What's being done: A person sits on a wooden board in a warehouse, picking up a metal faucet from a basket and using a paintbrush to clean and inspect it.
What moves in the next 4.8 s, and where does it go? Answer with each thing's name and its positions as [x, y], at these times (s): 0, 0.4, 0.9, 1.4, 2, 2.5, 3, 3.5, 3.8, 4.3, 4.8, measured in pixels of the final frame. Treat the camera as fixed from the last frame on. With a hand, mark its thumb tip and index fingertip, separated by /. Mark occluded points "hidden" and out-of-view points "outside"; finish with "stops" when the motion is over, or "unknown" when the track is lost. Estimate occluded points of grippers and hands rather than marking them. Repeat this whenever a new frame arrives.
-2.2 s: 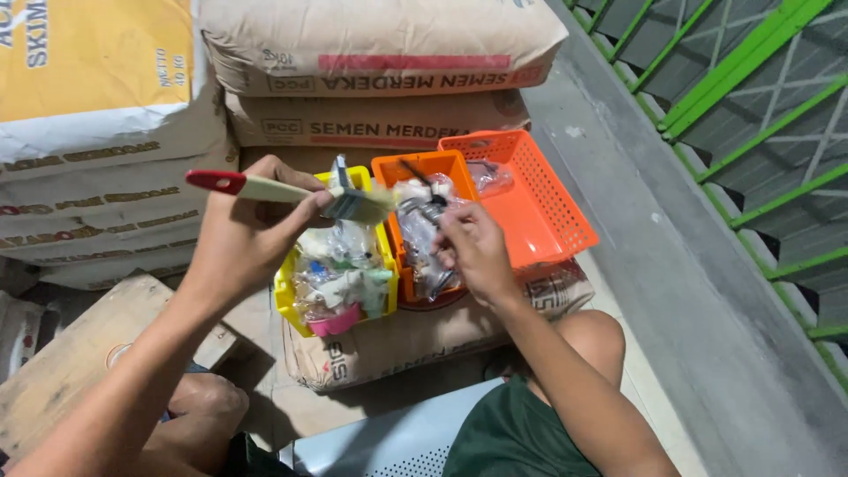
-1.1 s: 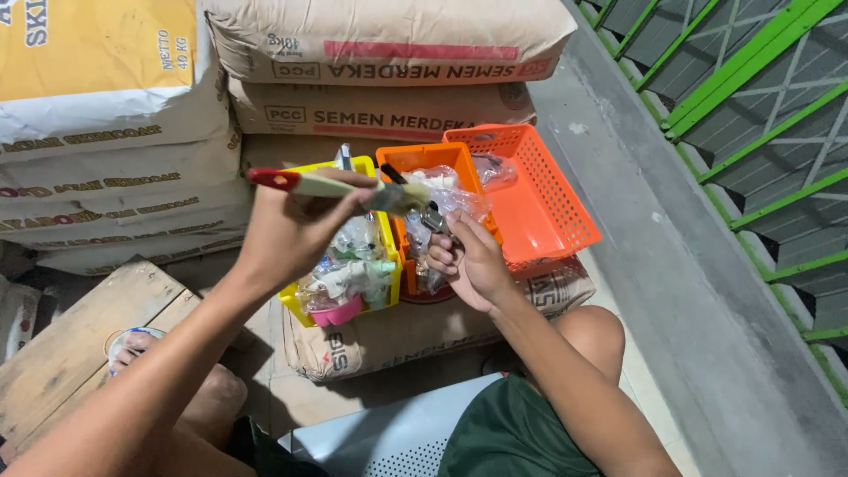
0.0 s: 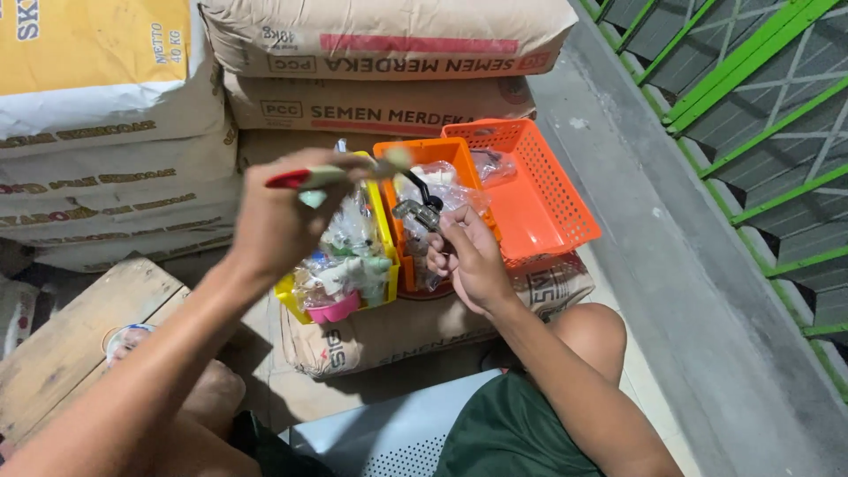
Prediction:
paintbrush with red-tipped cream handle: [339, 172] [323, 171] [328, 180] [338, 192] [343, 201] [347, 207] [338, 205] [327, 185] [333, 198] [338, 191] [289, 157]
metal faucet with black lever: [425, 209] [433, 201] [423, 212] [422, 219] [430, 215] [421, 217] [422, 213] [427, 208] [443, 217] [433, 230] [420, 217]
left hand: [360, 182]/[368, 175] [343, 182]/[356, 166] [360, 192]/[372, 176] [359, 199]/[371, 184] [371, 209]/[383, 194] [372, 212]/[383, 189] [370, 208]/[382, 192] [355, 179]/[368, 161] [374, 211]/[383, 191] [367, 200]/[368, 184] [339, 174]/[336, 157]
right hand: [442, 220]/[443, 222] [449, 216]/[451, 210] [442, 224]/[439, 221] [445, 219]/[445, 226] [450, 215]/[455, 225] [443, 218]/[447, 225] [443, 221]/[444, 220] [455, 219]/[448, 219] [444, 224]/[448, 218] [426, 235]/[434, 233] [429, 231]/[432, 233]

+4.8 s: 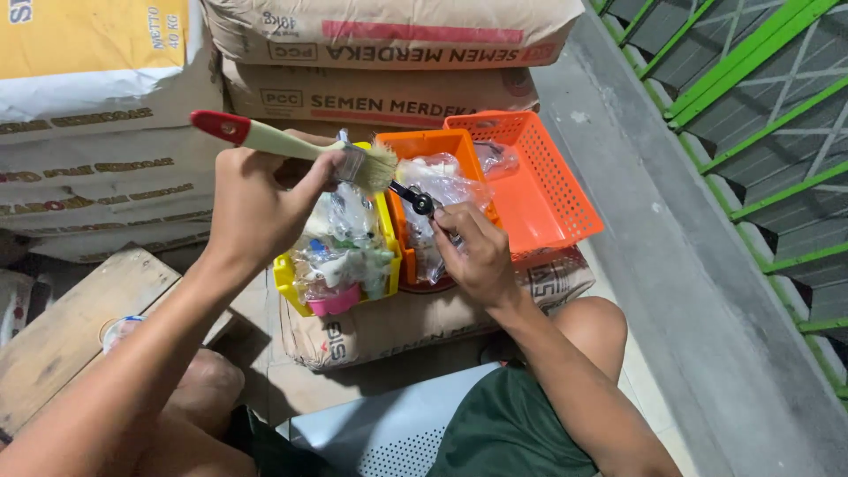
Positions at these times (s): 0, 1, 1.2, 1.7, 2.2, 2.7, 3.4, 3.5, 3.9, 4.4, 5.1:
paintbrush with red-tipped cream handle: [295, 147] [312, 156] [352, 201] [367, 213] [366, 217] [366, 234] [386, 225] [348, 183] [359, 192] [332, 187] [332, 183]
metal faucet with black lever: [427, 209] [427, 213] [439, 211] [434, 209] [454, 200] [446, 207] [454, 211] [449, 224] [465, 213] [447, 213] [452, 209]
left hand: [346, 165]/[344, 148] [351, 176]/[356, 158] [384, 212]/[392, 194] [392, 211]/[400, 195] [386, 227]/[398, 214] [394, 249]/[410, 238] [399, 240]/[402, 232] [379, 207]/[382, 194] [389, 211]/[391, 199] [376, 211]/[375, 203] [370, 209]/[364, 204]
right hand: [435, 224]/[438, 226] [434, 227]/[442, 225] [444, 212]/[444, 218] [448, 218]/[440, 200] [446, 214]/[429, 204] [453, 205]/[426, 202] [453, 195]/[443, 206] [455, 202]/[441, 208] [457, 191]/[451, 211] [460, 197]/[437, 198] [467, 189]/[455, 204]

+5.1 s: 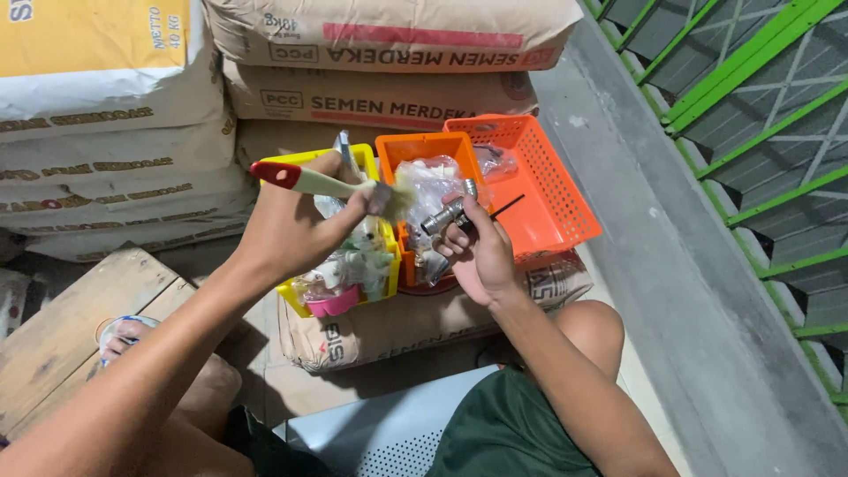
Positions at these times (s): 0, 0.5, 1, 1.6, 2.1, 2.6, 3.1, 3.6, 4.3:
paintbrush with red-tipped cream handle: [334, 187] [369, 212] [388, 225] [339, 168] [389, 236] [362, 191] [325, 163] [346, 180] [338, 170]
metal faucet with black lever: [452, 213] [454, 212] [445, 218] [459, 217] [442, 222] [459, 223] [442, 227] [460, 217] [438, 230]
left hand: [371, 213]/[366, 207] [394, 232]/[393, 229] [396, 235]/[398, 227] [383, 201]/[386, 186] [394, 246]/[398, 238] [388, 214]/[381, 206] [370, 192]/[366, 187] [381, 213]/[384, 201] [371, 188]/[373, 170]
right hand: [467, 194]/[455, 209] [469, 192]/[459, 210] [451, 207]/[433, 212] [464, 201]/[437, 208] [445, 212]/[419, 216] [452, 212]/[433, 215] [456, 211]/[435, 214] [452, 211]/[424, 210] [467, 212]/[426, 220]

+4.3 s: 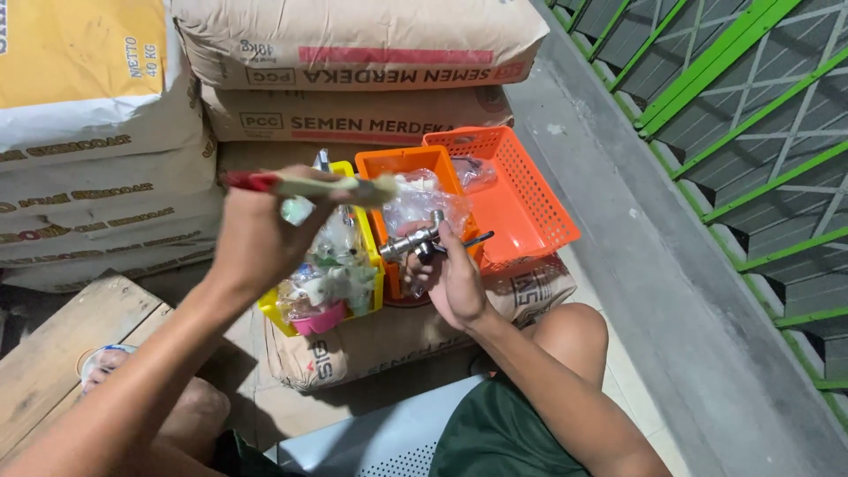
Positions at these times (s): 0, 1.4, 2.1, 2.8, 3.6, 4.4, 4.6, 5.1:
paintbrush with red-tipped cream handle: [313, 188] [362, 221] [400, 242] [378, 188] [462, 145] [440, 206] [475, 180] [417, 234]
metal faucet with black lever: [417, 241] [436, 236] [412, 237] [387, 223] [354, 185] [324, 169] [328, 158] [340, 164]
left hand: [347, 203]/[348, 186] [377, 230]/[372, 228] [413, 252]/[415, 250] [402, 241]/[391, 210] [355, 188]/[360, 173] [301, 149]/[315, 155] [315, 158]/[316, 146] [340, 171]/[334, 150]
right hand: [444, 222]/[405, 231] [428, 221]/[413, 234] [400, 251]/[393, 261] [410, 223]/[396, 220] [495, 153]/[504, 143] [448, 195]/[425, 173] [453, 193]/[443, 160] [401, 235]/[399, 207]

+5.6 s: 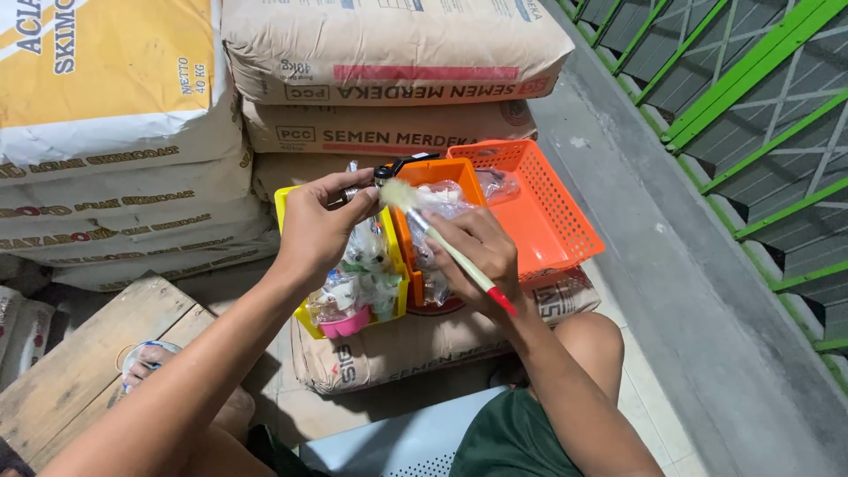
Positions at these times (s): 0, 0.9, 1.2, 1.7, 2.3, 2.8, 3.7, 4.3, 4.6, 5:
paintbrush with red-tipped cream handle: [447, 246] [492, 224] [491, 224] [482, 214] [484, 205] [498, 207] [478, 228] stops
metal faucet with black lever: [375, 183] [384, 202] [385, 195] [397, 202] [390, 196] [384, 201] [397, 218] [395, 222] stops
left hand: [375, 192]/[372, 168] [367, 179]/[377, 179] [364, 174]/[374, 176] [398, 207]/[397, 182] [397, 198]/[394, 186] [375, 192]/[387, 184] [393, 219]/[392, 205] [388, 224]/[391, 211] stops
right hand: [430, 241]/[421, 220] [467, 213]/[461, 193] [468, 214]/[464, 199] [465, 206]/[449, 213] [484, 185]/[466, 215] [482, 204]/[469, 191] [454, 220]/[445, 206] [456, 215]/[448, 203] stops

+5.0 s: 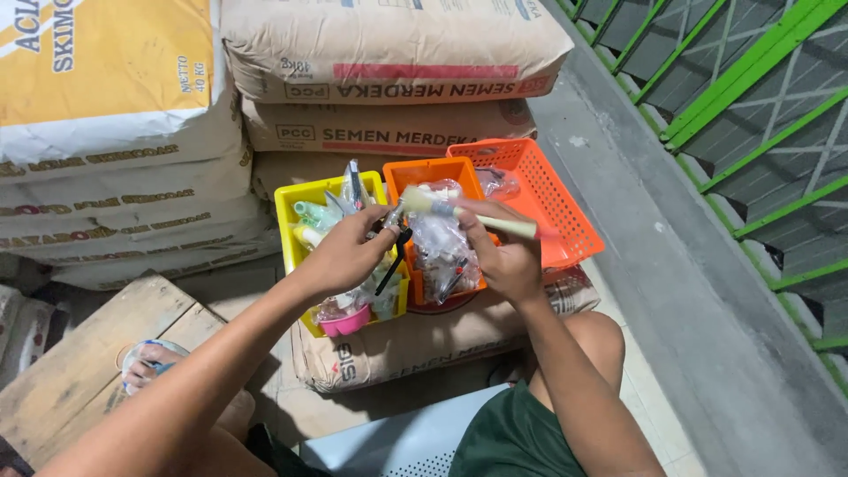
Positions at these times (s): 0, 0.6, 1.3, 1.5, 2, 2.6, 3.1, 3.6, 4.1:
paintbrush with red-tipped cream handle: [477, 219] [482, 223] [481, 224] [483, 230] [495, 223] [495, 224] [458, 222] [489, 226] [496, 225]
metal faucet with black lever: [396, 225] [395, 222] [384, 220] [379, 222] [387, 210] [387, 209] [412, 233] [429, 200] [397, 214]
left hand: [391, 225]/[392, 210] [390, 222]/[391, 208] [402, 239]/[386, 238] [401, 238]/[388, 234] [396, 227]/[392, 224] [388, 220]/[386, 214] [410, 220]/[415, 220] [394, 191]/[389, 199] [385, 203]/[389, 209]
right hand: [459, 210]/[450, 194] [454, 216]/[446, 208] [465, 212]/[448, 205] [462, 221]/[445, 215] [482, 212]/[460, 223] [482, 211]/[459, 231] [449, 221]/[430, 232] [449, 218]/[449, 199] [490, 208]/[465, 219]

